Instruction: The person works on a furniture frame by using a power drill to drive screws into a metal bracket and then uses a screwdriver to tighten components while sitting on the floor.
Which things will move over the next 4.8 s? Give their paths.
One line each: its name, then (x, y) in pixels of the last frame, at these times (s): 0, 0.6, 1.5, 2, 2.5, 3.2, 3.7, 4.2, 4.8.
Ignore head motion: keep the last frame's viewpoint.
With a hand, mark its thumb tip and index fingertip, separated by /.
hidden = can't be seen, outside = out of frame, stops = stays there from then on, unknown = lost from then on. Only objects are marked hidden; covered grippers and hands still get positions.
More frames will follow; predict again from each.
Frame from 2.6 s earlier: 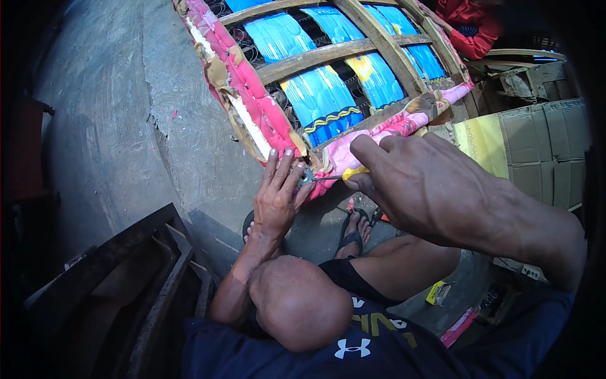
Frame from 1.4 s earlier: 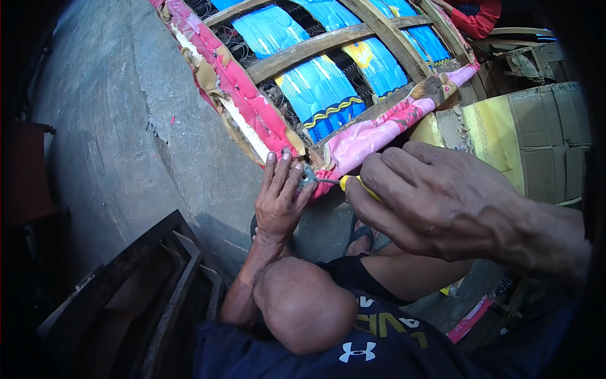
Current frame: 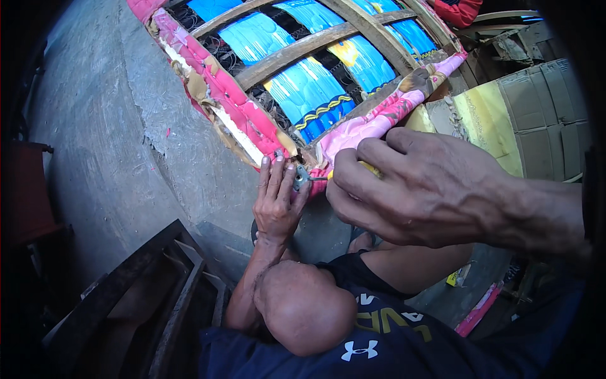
yellow-handled screwdriver: (337, 174) (323, 185) (380, 203) (397, 214) (397, 214) (397, 214) (397, 214) (388, 213) (380, 211)
small yellow cardboard screw box: (457, 277) (457, 277) (457, 277) (457, 277) (457, 251) (364, 165) (369, 169) stops
small dark screw: hidden hidden hidden hidden hidden hidden hidden (346, 197) (276, 170)
left hand: (303, 184)/(290, 166) (303, 185)/(292, 166) (278, 186)/(278, 164) (255, 184)/(250, 160) (260, 187)/(256, 161) (272, 196)/(266, 171) (274, 198)/(268, 173) (322, 206)/(323, 190) (274, 177)/(274, 168)
right hand: (367, 193)/(358, 166) (368, 199)/(371, 168) (385, 209)/(373, 216) (435, 236)/(439, 234) (443, 262)/(447, 258) (348, 194)/(347, 186) (354, 176)/(356, 176) (361, 206)/(357, 200) (379, 216)/(383, 211)

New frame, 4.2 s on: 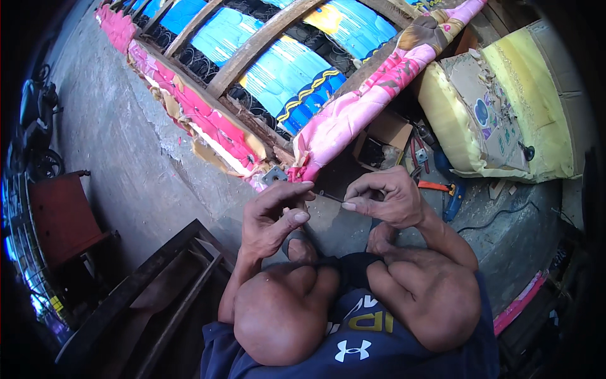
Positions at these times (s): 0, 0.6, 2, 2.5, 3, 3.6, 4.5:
yellow-handled screwdriver: (413, 197) (406, 193) (295, 203) (269, 200) (246, 206) (240, 200) (260, 208)
small dark screw: (330, 197) (260, 172) (279, 173) (279, 173) (282, 170) (287, 173) (291, 173)
left hand: (300, 210)/(302, 192) (260, 178)/(259, 169) (271, 181)/(270, 171) (272, 180)/(271, 171) (276, 180)/(274, 169) (297, 188)/(277, 172) (296, 186)/(277, 172)
right hand: (350, 207)/(348, 198) (408, 198)/(413, 191) (364, 201)/(326, 184) (346, 213)/(312, 184) (322, 217)/(307, 182) (305, 231)/(276, 188) (326, 205)/(305, 177)

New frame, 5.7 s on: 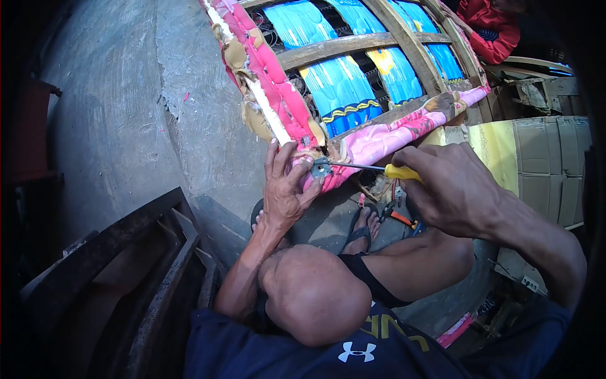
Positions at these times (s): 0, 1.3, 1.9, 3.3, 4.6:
yellow-handled screwdriver: (389, 171) (388, 181) (383, 187) (391, 180) (431, 200)
small dark screw: hidden hidden (318, 167) (309, 163) (297, 158)
left hand: (318, 181)/(309, 162) (317, 179)/(304, 156) (308, 170)/(311, 162) (302, 169)/(301, 158) (296, 164)/(297, 155)
right hand: (415, 186)/(410, 168) (393, 206)/(395, 181) (409, 209)/(406, 184) (400, 198)/(410, 184) (433, 214)/(433, 209)

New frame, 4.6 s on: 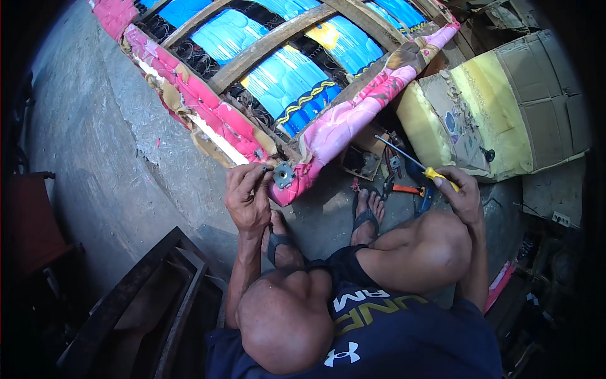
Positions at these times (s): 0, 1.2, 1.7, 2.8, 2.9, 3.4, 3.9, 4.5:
claw hammer with orange handle: (403, 189) (365, 179) (312, 164) (417, 211) (417, 213) (402, 218) stops
blue corded power drill: (421, 182) (421, 182) (421, 182) (421, 182) (421, 182) (421, 182) (421, 182) (428, 199)
left hand: (269, 175)/(266, 166) (269, 178)/(269, 168) (272, 177)/(272, 166) (284, 187)/(269, 175) (283, 189)/(267, 175) (275, 189)/(262, 179) (264, 189)/(258, 169) (290, 146)/(294, 134)
right hand: (432, 187)/(432, 180) (365, 188)/(362, 167) (332, 178)/(316, 153) (401, 267)/(397, 258) (400, 266)/(395, 257) (391, 269)/(388, 259) (405, 268)/(400, 255) (437, 258)/(428, 225)

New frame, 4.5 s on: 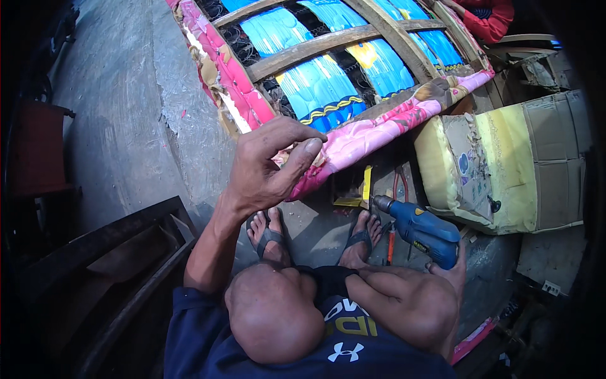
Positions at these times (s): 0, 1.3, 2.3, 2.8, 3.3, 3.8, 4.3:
blue corded power drill: (423, 230) (453, 97) (449, 143) (377, 167) (364, 173) (428, 136) (488, 146)
left hand: (300, 139)/(307, 130) (329, 105)/(355, 111) (272, 89)/(312, 91) (309, 50)/(340, 67) (323, 43)/(332, 67) (262, 77)/(263, 67) (459, 225)/(425, 106)
right hand: (420, 284)/(417, 249) (359, 290)/(313, 247) (466, 215)/(468, 159) (394, 233)/(426, 181) (375, 253)/(417, 190) (464, 222)/(479, 145) (520, 221)/(519, 143)

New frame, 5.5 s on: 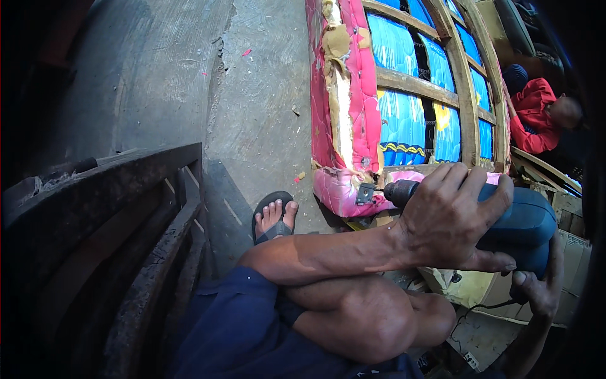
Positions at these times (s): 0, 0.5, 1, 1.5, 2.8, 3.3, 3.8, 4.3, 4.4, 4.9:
blue corded power drill: (502, 220) (499, 233) (493, 233) (485, 234) (497, 286) (484, 269) (491, 258) (488, 230) (488, 228) (483, 233)
left hand: (502, 275)/(502, 184) (500, 284)/(500, 181) (494, 284)/(490, 189) (484, 284)/(483, 186) (488, 328)/(502, 251) (478, 311)/(486, 237) (484, 304)/(487, 221) (494, 279)/(483, 178) (493, 278)/(482, 177) (481, 280)/(475, 186)
right hand: (516, 280)/(534, 215) (502, 279)/(522, 208) (498, 280)/(517, 205) (486, 280)/(507, 210) (480, 326)/(505, 272) (479, 316)/(509, 253) (493, 306)/(519, 239) (505, 275)/(520, 203) (507, 270)/(514, 204) (495, 284)/(510, 218)

